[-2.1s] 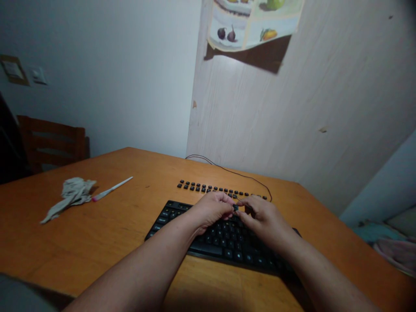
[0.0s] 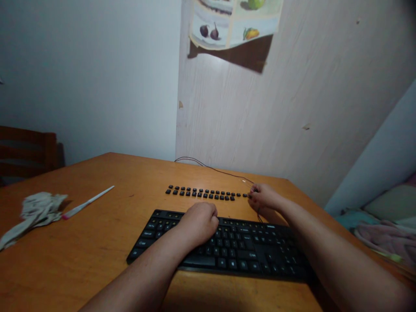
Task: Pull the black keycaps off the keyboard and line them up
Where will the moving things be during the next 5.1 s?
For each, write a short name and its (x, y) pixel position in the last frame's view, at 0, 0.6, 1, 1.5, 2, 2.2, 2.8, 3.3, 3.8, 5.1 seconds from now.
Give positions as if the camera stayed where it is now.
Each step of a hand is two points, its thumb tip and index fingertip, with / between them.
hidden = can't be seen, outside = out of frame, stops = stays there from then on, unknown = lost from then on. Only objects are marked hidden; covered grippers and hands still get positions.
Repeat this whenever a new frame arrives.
wire keycap puller: (252, 186) (266, 193) (276, 196) (262, 192) (238, 191) (237, 192) (248, 184) (261, 199) (248, 213) (259, 207)
small black keycap: (250, 197) (251, 197) (252, 196) (253, 196) (232, 198) stops
black keyboard cable: (226, 173) (230, 175) (231, 180) (231, 179) (228, 177) stops
left hand: (214, 218)/(216, 221) (211, 219)/(217, 221) (214, 222)/(221, 225) (215, 222)/(220, 226) (215, 223)/(221, 227) (215, 223)/(221, 226) (215, 223)/(221, 228) (217, 223)/(222, 226) (216, 223)/(222, 226) (229, 224)/(231, 213)
right hand: (253, 196)/(251, 197) (267, 202)/(268, 203) (275, 202)/(278, 205) (255, 197)/(254, 201) (237, 202)/(233, 199) (236, 202)/(233, 200) (241, 188)/(239, 193) (250, 207)/(246, 208) (242, 224)/(241, 227) (246, 204)/(249, 212)

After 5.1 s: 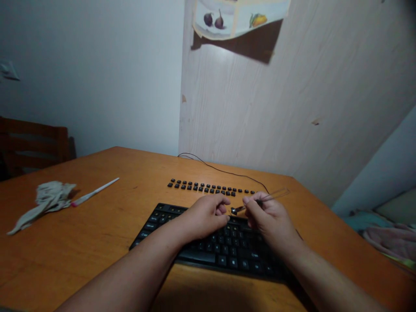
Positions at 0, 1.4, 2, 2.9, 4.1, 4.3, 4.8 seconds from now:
wire keycap puller: (258, 202) (258, 191) (248, 190) (254, 186) (267, 207) (267, 208) (264, 210)
small black keycap: (234, 211) (246, 194) (240, 194) stops
left hand: (228, 218)/(231, 208) (217, 208)/(221, 207) (213, 212)/(217, 217) (212, 214)/(217, 219) stops
right hand: (245, 198)/(248, 207) (249, 199)/(248, 197) (243, 198)/(241, 196) (247, 190)/(248, 192) (259, 212)/(255, 213) (260, 212)/(256, 213) (252, 215)/(253, 216)

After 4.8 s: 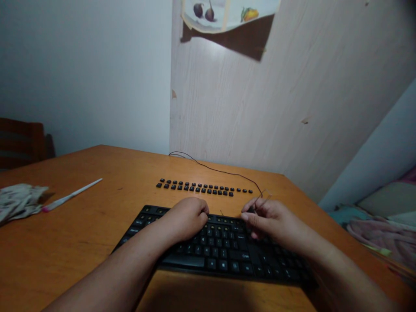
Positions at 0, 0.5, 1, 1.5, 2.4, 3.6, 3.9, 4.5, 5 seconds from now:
left hand: (203, 216)/(208, 221) (203, 216)/(208, 220) (203, 216)/(208, 220) (204, 217)/(208, 220) (204, 217)/(209, 220) (204, 217)/(208, 220) (205, 217)/(209, 220) (233, 227)/(237, 228) (232, 227)/(234, 234)
right hand: (242, 215)/(244, 215) (241, 220)/(242, 222) (241, 224)/(243, 227) (239, 221)/(240, 224) (244, 215)/(243, 219) (249, 216)/(245, 218) (249, 212)/(247, 213) (244, 209)/(240, 207) (241, 221)/(238, 217)

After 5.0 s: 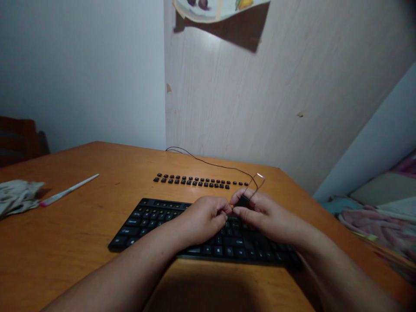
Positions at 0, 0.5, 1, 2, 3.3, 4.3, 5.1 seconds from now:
left hand: (227, 217)/(229, 223) (219, 209)/(226, 211) (213, 211)/(221, 214) (217, 220)/(225, 226) (217, 221)/(227, 223) (216, 219)/(228, 220) (216, 219)/(227, 218)
right hand: (235, 210)/(233, 207) (240, 202)/(238, 199) (243, 197)/(239, 199) (240, 205)/(237, 207) (240, 214)/(236, 215) (236, 216)/(237, 222) (235, 211)/(249, 224)

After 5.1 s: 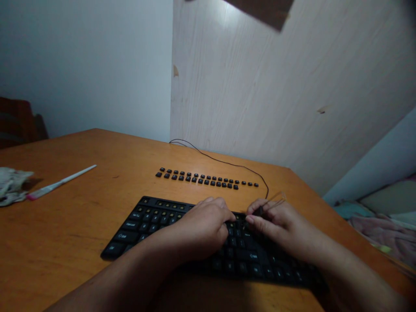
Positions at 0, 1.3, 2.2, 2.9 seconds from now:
wire keycap puller: (260, 211) (268, 201) (267, 203) (279, 202)
wide black keycap: (243, 224) (239, 213) (236, 208) (228, 200)
left hand: (225, 226)/(237, 224) (239, 211)/(244, 208) (233, 212)/(234, 206) (226, 205)/(223, 201)
right hand: (249, 219)/(265, 235) (255, 206)/(251, 211) (253, 204)/(246, 211) (264, 196)/(252, 192)

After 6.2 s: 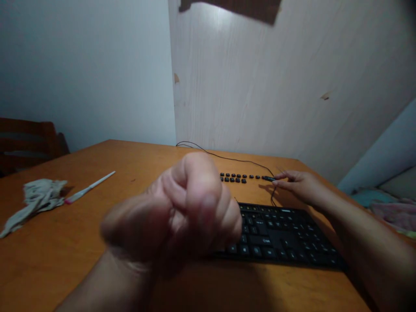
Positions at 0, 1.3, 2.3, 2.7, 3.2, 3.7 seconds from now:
wide black keycap: (270, 179) (257, 176) (257, 175) (257, 174) (255, 175) (256, 170)
left hand: (202, 158)/(207, 188) (216, 165)/(208, 178) (220, 167)/(213, 180) (221, 168)/(214, 180) (221, 168)/(214, 180) (217, 166)/(210, 183)
right hand: (272, 182)/(273, 180) (256, 185)/(254, 182) (256, 183)/(253, 183) (254, 184)/(253, 184) (255, 183)/(254, 182) (272, 166)/(271, 168)

